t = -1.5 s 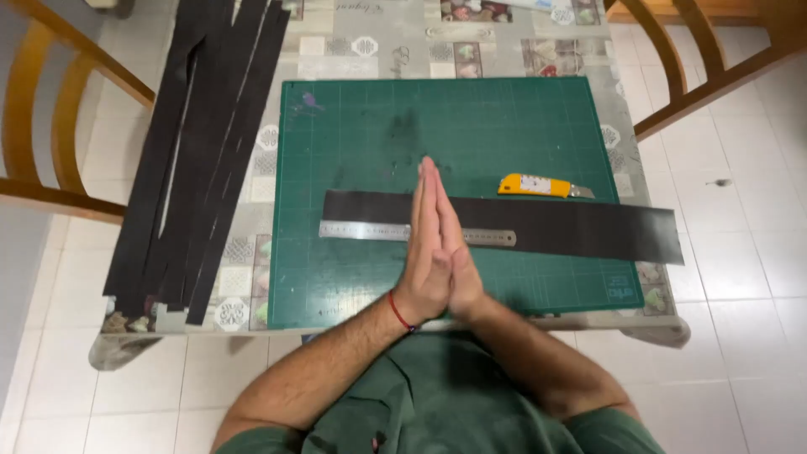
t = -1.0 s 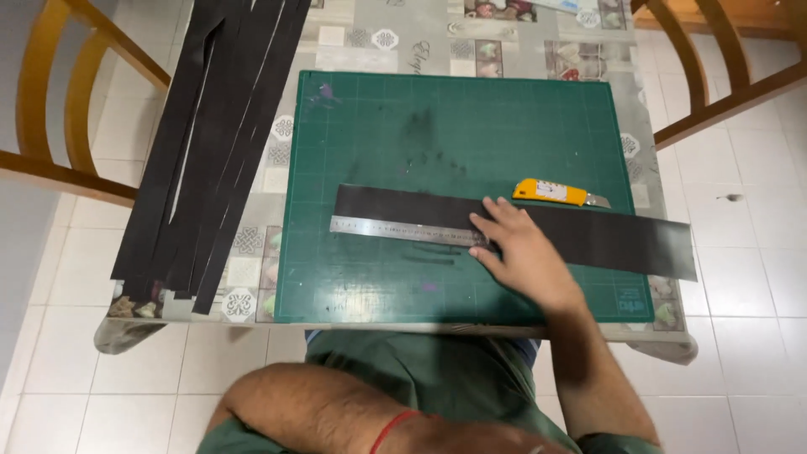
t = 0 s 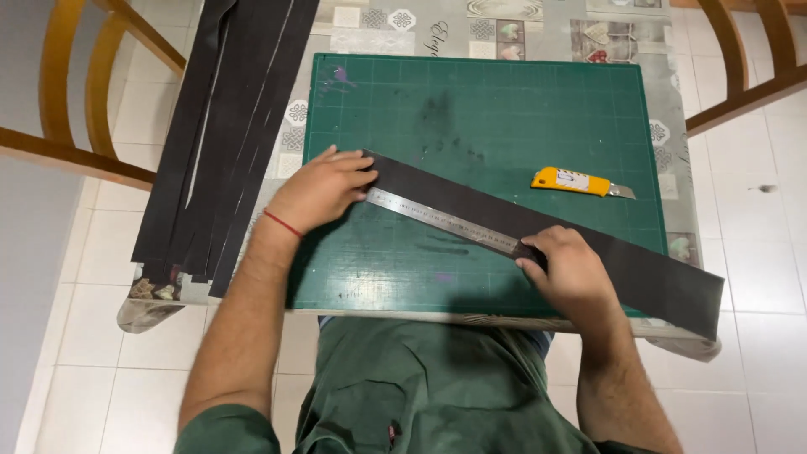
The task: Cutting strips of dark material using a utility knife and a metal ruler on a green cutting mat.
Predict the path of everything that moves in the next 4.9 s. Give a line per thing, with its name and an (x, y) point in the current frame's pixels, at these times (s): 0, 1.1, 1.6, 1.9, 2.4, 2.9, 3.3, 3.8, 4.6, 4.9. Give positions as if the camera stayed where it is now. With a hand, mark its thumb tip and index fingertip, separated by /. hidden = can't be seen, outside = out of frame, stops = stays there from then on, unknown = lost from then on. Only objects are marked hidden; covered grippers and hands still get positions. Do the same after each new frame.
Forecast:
yellow utility knife: (579, 183) (579, 183) (579, 183) (579, 183) (579, 183) (579, 183) (575, 181) (503, 138) (380, 124) (378, 125)
metal ruler: (444, 222) (434, 223) (438, 224) (437, 224) (434, 223) (432, 211) (439, 198) (428, 184) (415, 181) (415, 182)
wide dark strip of material: (536, 236) (529, 232) (531, 232) (533, 233) (528, 237) (527, 238) (519, 247) (473, 237) stops
left hand: (363, 197)/(379, 179) (333, 193)/(353, 163) (351, 198)/(360, 186) (360, 193)/(363, 190) (364, 202)/(361, 199) (372, 181)/(372, 175) (451, 209)/(379, 149) (448, 199)/(370, 139) (443, 198)/(365, 133) (440, 198)/(365, 132)
right hand: (522, 260)/(526, 241) (513, 263)/(522, 248) (511, 261)/(522, 247) (511, 263)/(521, 248) (508, 263)/(520, 247) (500, 260)/(511, 246) (528, 185)/(558, 177) (509, 170)/(505, 104) (395, 137)/(378, 113) (393, 141)/(375, 115)

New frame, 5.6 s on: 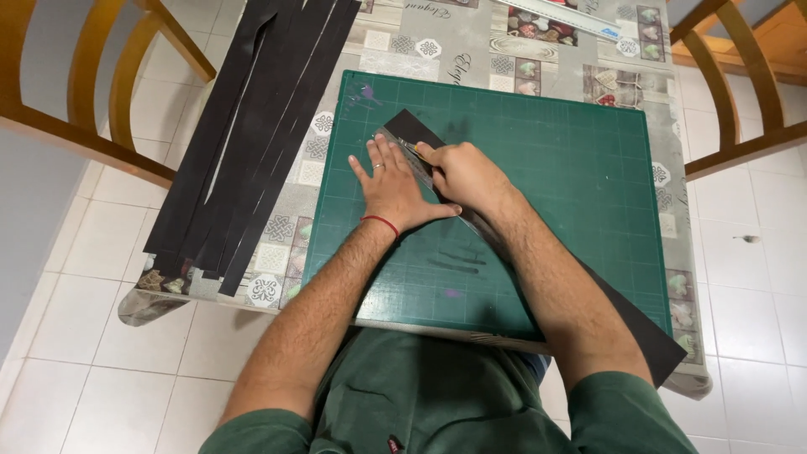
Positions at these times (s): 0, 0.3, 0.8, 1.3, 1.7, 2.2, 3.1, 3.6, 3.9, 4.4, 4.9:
yellow utility knife: (420, 154) (439, 172) (469, 199) (503, 231) (535, 260) (547, 270) (409, 144) (408, 143) (409, 145) (435, 168) (481, 210)
right hand: (434, 173)/(421, 159) (454, 191)/(440, 180) (484, 222)/(468, 201) (518, 258)/(499, 228) (549, 289)/(533, 262) (565, 299)/(549, 277) (415, 154)/(402, 131) (415, 152)/(400, 129) (416, 158)/(402, 133) (448, 185)/(434, 175) (497, 232)/(476, 206)

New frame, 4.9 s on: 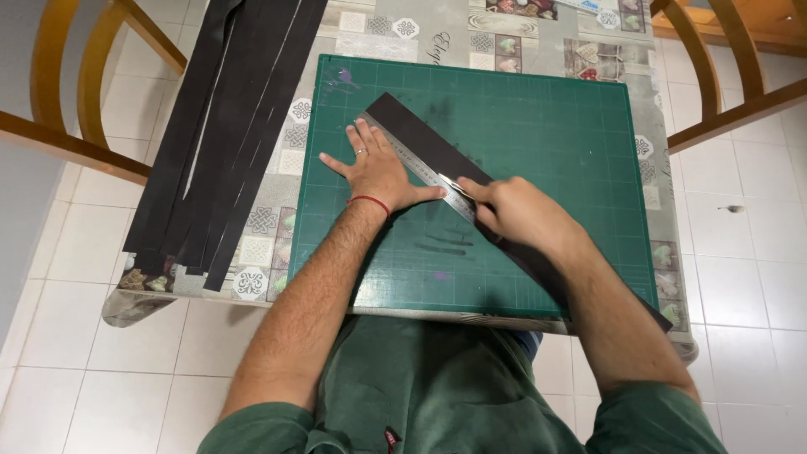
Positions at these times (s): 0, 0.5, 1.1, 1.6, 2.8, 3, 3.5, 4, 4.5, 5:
yellow utility knife: (465, 190) (515, 234) (538, 252) (530, 259) (521, 258) (520, 250) (533, 208) (518, 194) (512, 199) (512, 201)
metal ruler: (429, 178) (430, 177) (430, 179) (426, 185) hidden hidden (487, 157) (487, 191) (483, 197) (482, 198)
wide dark strip of material: (479, 180) (479, 180) (479, 180) (517, 233) (485, 229) (489, 222) (468, 206) (459, 207) stops
left hand: (447, 196)/(375, 130) (450, 196)/(374, 130) (449, 198)/(375, 131) (446, 204)/(369, 138) (449, 244)/(460, 243) (469, 236)/(461, 239) (525, 311)/(508, 306) (372, 128)/(340, 101) (349, 112)/(315, 101) (322, 113)/(331, 98)
right hand: (482, 211)/(461, 187) (531, 256)/(512, 231) (554, 278)/(535, 256) (520, 272)/(530, 266) (494, 282)/(523, 265) (494, 273)/(522, 257) (508, 227)/(507, 223) (479, 215)/(502, 205) (474, 220)/(493, 211) (475, 220)/(493, 212)

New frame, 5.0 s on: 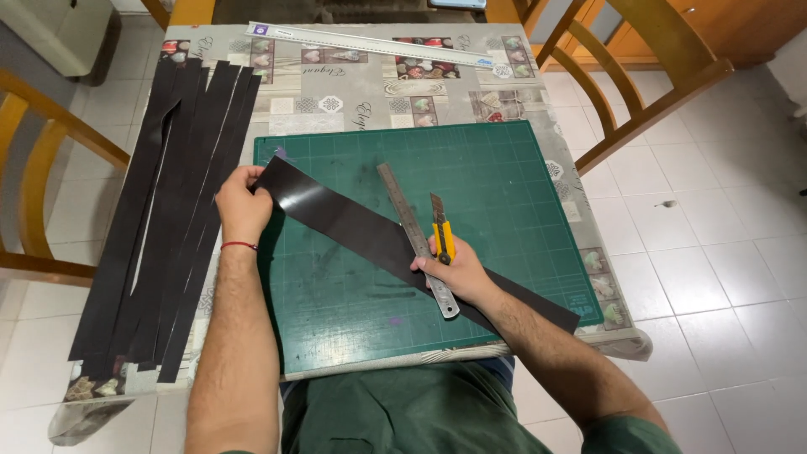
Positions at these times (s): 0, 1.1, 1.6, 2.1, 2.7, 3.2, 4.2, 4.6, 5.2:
yellow utility knife: (443, 237) (441, 238) (440, 239) (442, 235) (441, 205) (437, 198) (438, 272) stops
metal ruler: (416, 240) (415, 241) (414, 242) (416, 236) (419, 204) (415, 193) (406, 247) stops
wide dark strip of material: (401, 250) (401, 253) (401, 253) (403, 258) (394, 223) (396, 223) (368, 192) stops
left hand: (260, 189)/(267, 175) (265, 178)/(265, 173) (262, 174)/(260, 170) (280, 173)/(241, 173) (288, 215)/(217, 164) (395, 240)/(369, 202) (348, 212)/(359, 204) stops
right hand: (413, 261)/(429, 250) (412, 262)/(426, 253) (411, 265)/(426, 254) (412, 261)/(428, 250) (414, 227)/(430, 219) (411, 216)/(424, 209) (432, 282)/(432, 259) stops

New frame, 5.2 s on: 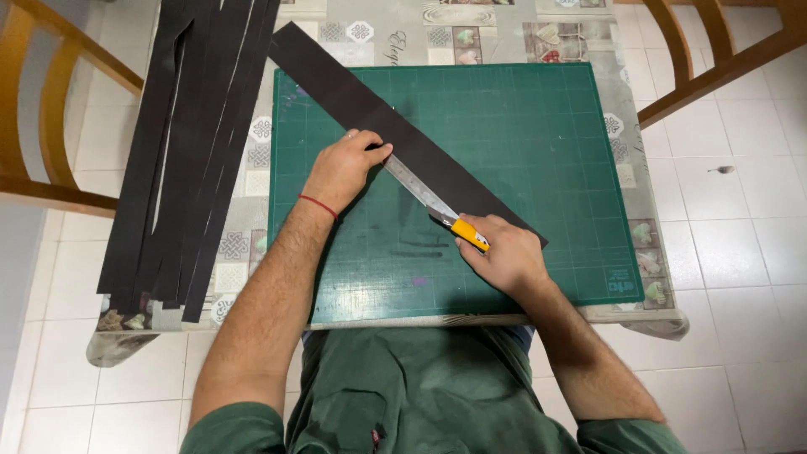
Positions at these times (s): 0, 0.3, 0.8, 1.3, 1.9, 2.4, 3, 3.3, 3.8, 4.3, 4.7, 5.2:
yellow utility knife: (467, 231) (468, 232) (478, 235) (517, 262) (522, 265) (475, 248) (411, 157) (408, 155) (404, 159) (433, 198) (455, 230) (486, 267)
metal ruler: (436, 206) (438, 205) (440, 210) (447, 217) (447, 218) (433, 217) (425, 214) stops
left hand: (371, 155)/(390, 155) (375, 156)/(389, 157) (377, 155)/(389, 157) (377, 157)/(389, 158) (376, 156)/(390, 157) (393, 174)/(383, 161) (439, 238)/(386, 167) stops
right hand: (461, 243)/(462, 220) (462, 245)/(461, 222) (468, 251)/(473, 226) (500, 281)/(517, 260) (503, 276)/(513, 259) (468, 261)/(470, 227) (405, 166)/(399, 138) (403, 165)/(395, 139) (404, 170)/(396, 149) (434, 208)/(424, 185) (459, 243)/(447, 219) (485, 282)/(475, 252)

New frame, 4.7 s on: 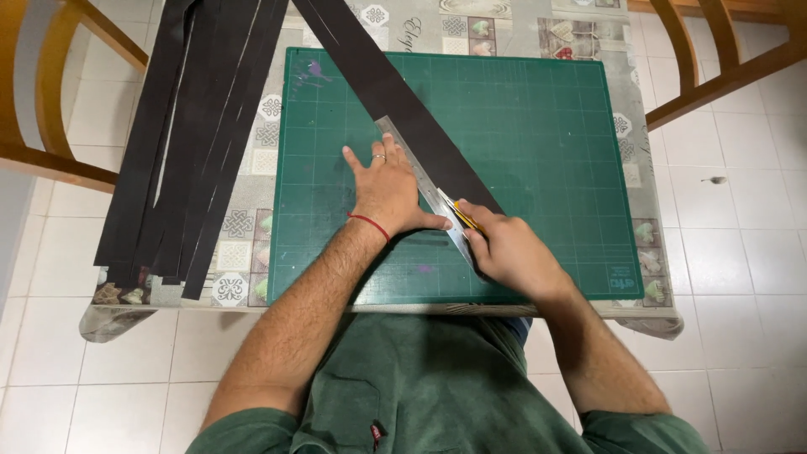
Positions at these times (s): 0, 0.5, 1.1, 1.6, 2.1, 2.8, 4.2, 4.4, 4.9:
yellow utility knife: (465, 218) (493, 257) (521, 299) (446, 174) (416, 139) (421, 156) (537, 277) (521, 227) (470, 267)
right hand: (468, 231)/(457, 207) (492, 272)/(482, 242) (527, 320)/(515, 288) (449, 187)/(436, 158) (416, 147)/(407, 125) (426, 170)/(413, 152) (528, 297)/(535, 291) (501, 246)/(530, 242) (466, 252)/(475, 259)

